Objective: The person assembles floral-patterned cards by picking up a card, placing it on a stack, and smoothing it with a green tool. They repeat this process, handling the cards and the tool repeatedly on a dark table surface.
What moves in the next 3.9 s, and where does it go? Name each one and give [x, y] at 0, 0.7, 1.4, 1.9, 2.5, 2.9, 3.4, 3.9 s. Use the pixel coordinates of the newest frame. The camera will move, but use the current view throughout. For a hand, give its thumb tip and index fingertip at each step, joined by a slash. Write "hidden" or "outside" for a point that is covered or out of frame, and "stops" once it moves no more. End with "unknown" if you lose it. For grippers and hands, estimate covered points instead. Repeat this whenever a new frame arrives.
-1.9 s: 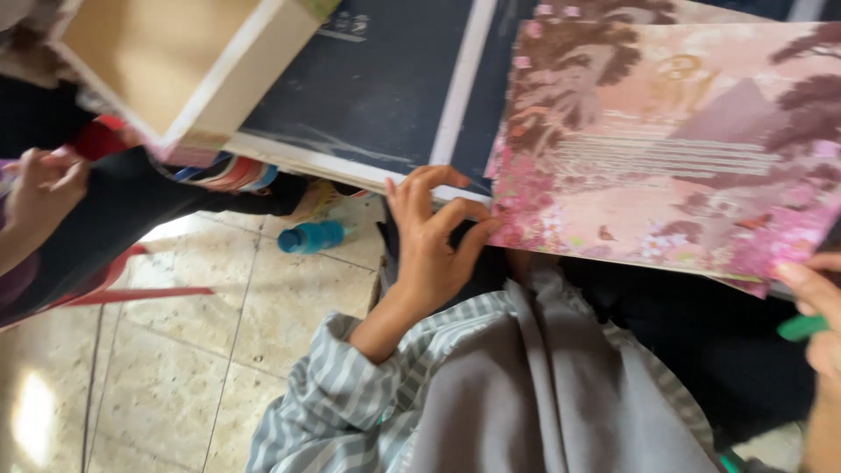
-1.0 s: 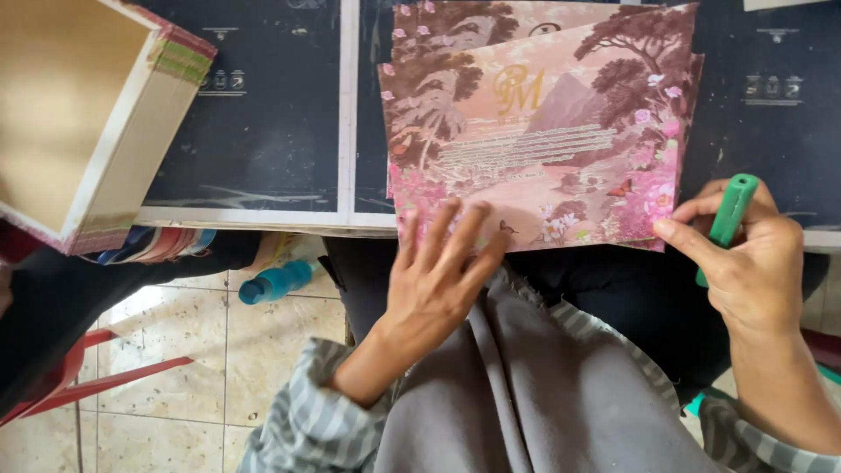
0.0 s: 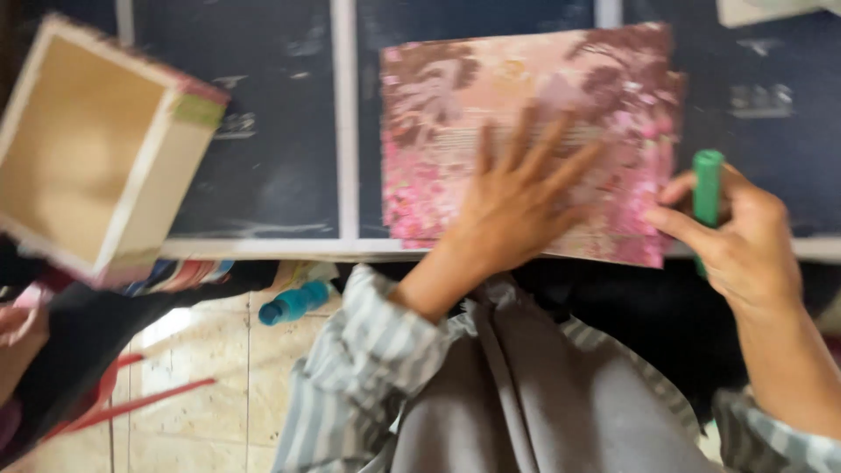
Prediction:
green smoothing tool: [707, 204] [687, 129] [666, 50] [598, 63] [569, 11] [672, 34] outside outside
pink floral card sheet: hidden hidden hidden hidden [68, 123] [68, 123] [68, 123] [88, 122]
left hand: [590, 210]/[599, 138] [536, 135]/[519, 62] [585, 275]/[591, 233] [584, 268]/[595, 241] [561, 264]/[593, 237] [553, 261]/[595, 238] [524, 226]/[521, 201] [217, 47]/[181, 11]

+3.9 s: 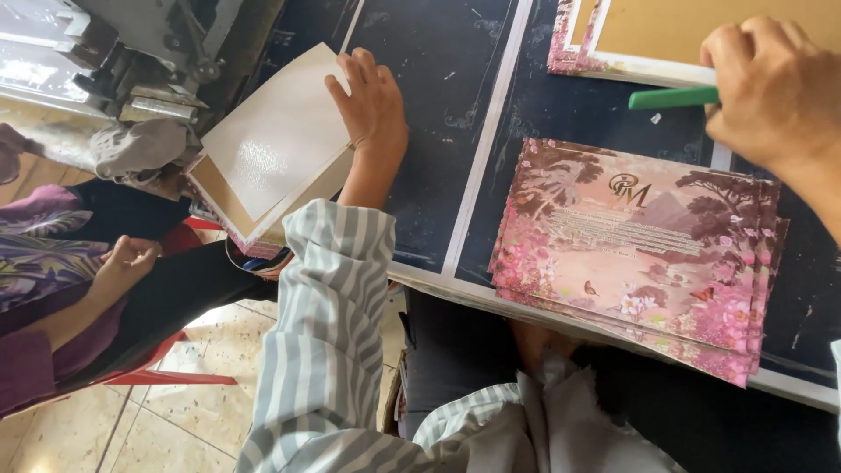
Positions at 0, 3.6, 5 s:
green smoothing tool: [699, 97] [840, 400] [806, 343]
pink floral card sheet: [282, 131] [662, 249] [655, 233]
left hand: [385, 103]/[373, 75] [525, 287]/[508, 287] [663, 314]/[671, 248]
right hand: [727, 85]/[719, 63] [779, 347]/[810, 358] [751, 321]/[786, 312]

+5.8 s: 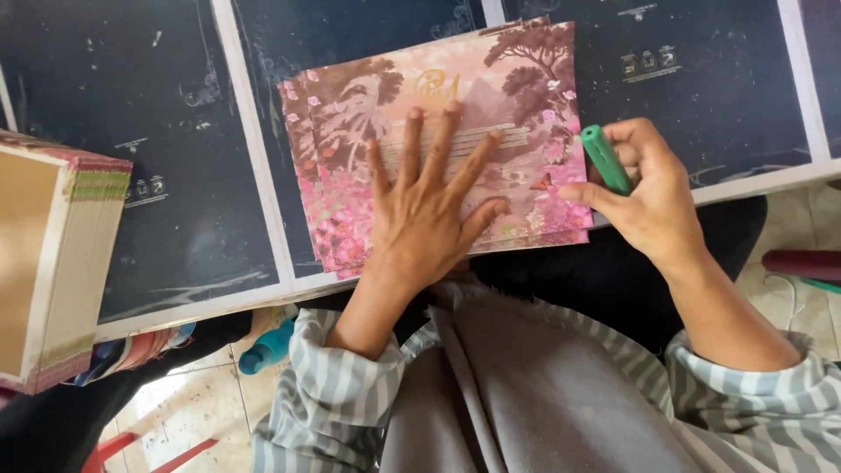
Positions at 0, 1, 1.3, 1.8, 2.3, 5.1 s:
green smoothing tool: [608, 164] [581, 187] [567, 88] [514, 70] [347, 157] [663, 220]
pink floral card sheet: hidden hidden hidden [5, 226] [5, 226] [463, 132]
left hand: [508, 204]/[494, 129] [509, 203]/[496, 129] [507, 207]/[475, 126] [484, 277]/[488, 235] [468, 284]/[491, 250] [318, 263]/[308, 273]
right hand: [562, 191]/[600, 149] [576, 169]/[553, 157] [536, 88]/[519, 75] [511, 75]/[493, 77] [335, 164]/[277, 158] [657, 224]/[625, 179]

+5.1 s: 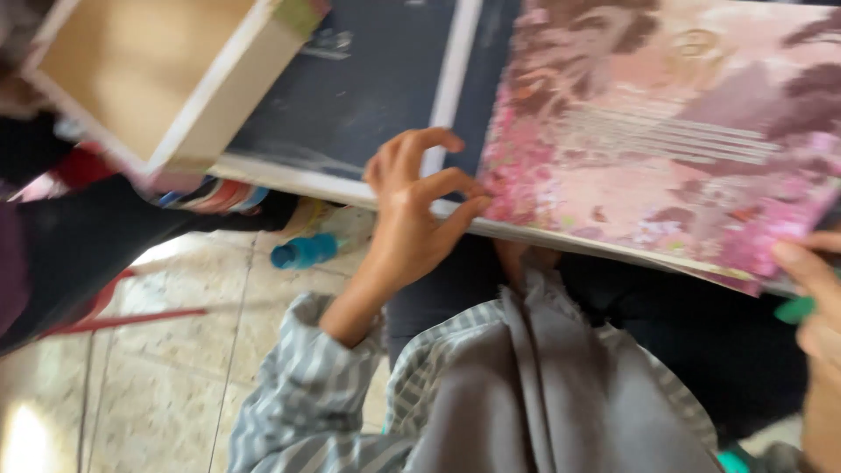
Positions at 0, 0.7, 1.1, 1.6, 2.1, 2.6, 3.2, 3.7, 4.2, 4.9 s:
green smoothing tool: [802, 309] outside [833, 257] [824, 249] [815, 241] [805, 244] [818, 153] [770, 105] [693, 50] outside
pink floral card sheet: [670, 131] [648, 138] [665, 132] [661, 133] [641, 135] [627, 140] [632, 134] stops
left hand: [491, 196]/[477, 200] [492, 195]/[478, 201] [510, 192]/[544, 161] [648, 139]/[646, 41] [647, 166]/[661, 67] [697, 239]/[730, 157] [690, 236]/[694, 228] [631, 264]/[668, 242] [613, 275]/[652, 252] [610, 276]/[649, 257]
right hand: [789, 310]/[781, 252] [760, 245]/[789, 245] [761, 240]/[787, 242] [749, 254]/[764, 225] [756, 249]/[783, 221] [749, 253]/[768, 215] [754, 121]/[749, 104] [746, 105]/[741, 82] [640, 48]/[628, 22] outside

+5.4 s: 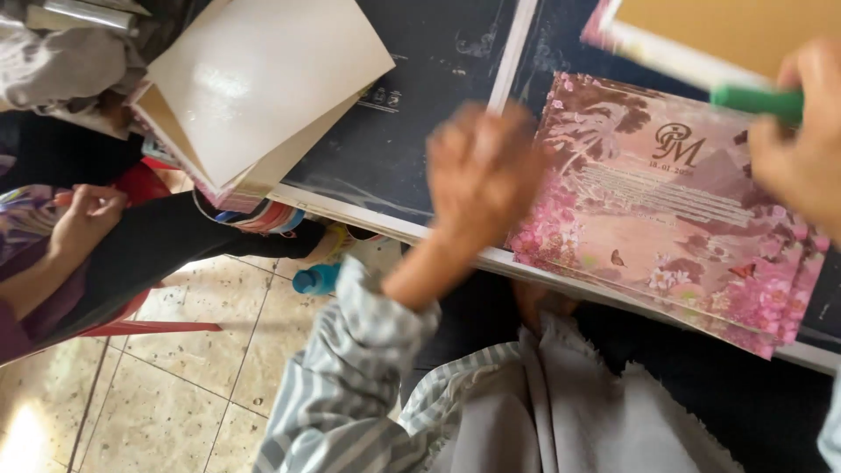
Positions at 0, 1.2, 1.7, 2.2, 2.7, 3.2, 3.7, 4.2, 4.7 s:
green smoothing tool: [775, 104] hidden hidden outside outside outside outside outside outside
pink floral card sheet: [269, 72] [746, 157] [682, 224] [685, 219] [653, 223] [681, 220] [678, 229] [663, 190] [667, 195]
brown board with floral border: [723, 33] [688, 310] hidden hidden hidden hidden hidden hidden hidden
left hand: [559, 147]/[531, 142] [587, 216]/[559, 189] [521, 266]/[514, 267] [518, 261]/[511, 258] [524, 262]/[516, 265] [646, 264]/[652, 186] [664, 257]/[658, 164] [700, 299]/[735, 224] [700, 319]/[719, 266]

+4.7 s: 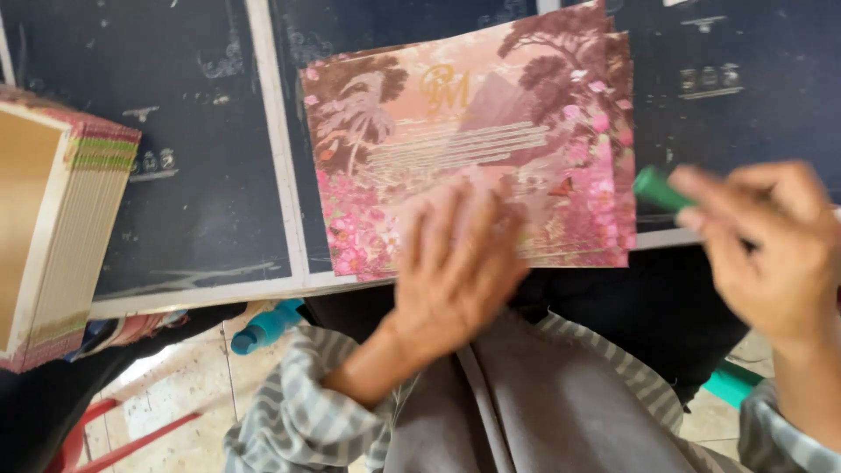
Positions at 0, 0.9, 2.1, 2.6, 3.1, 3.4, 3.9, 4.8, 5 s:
green smoothing tool: [683, 204] [744, 134] outside [591, 111] outside [806, 169] [745, 156] [561, 84] [474, 184]
pale gray-green cloth: hidden outside outside [551, 75] outside stops
glossy white backed sheet: hidden outside outside [839, 135] outside outside outside outside outside
left hand: [534, 264]/[525, 208] [573, 215]/[567, 132] [572, 207]/[575, 126] [569, 211]/[563, 127] [565, 207]/[568, 121] [567, 209]/[571, 123] [572, 212]/[570, 126] [527, 269]/[548, 249] [513, 286]/[524, 280]
right hand: [690, 197]/[684, 171] [747, 133]/[751, 105] [740, 11]/outside [567, 93]/[585, 79] outside [753, 160]/[833, 142] [729, 142]/[757, 134] [532, 90]/[519, 74] [442, 193]/[405, 205]

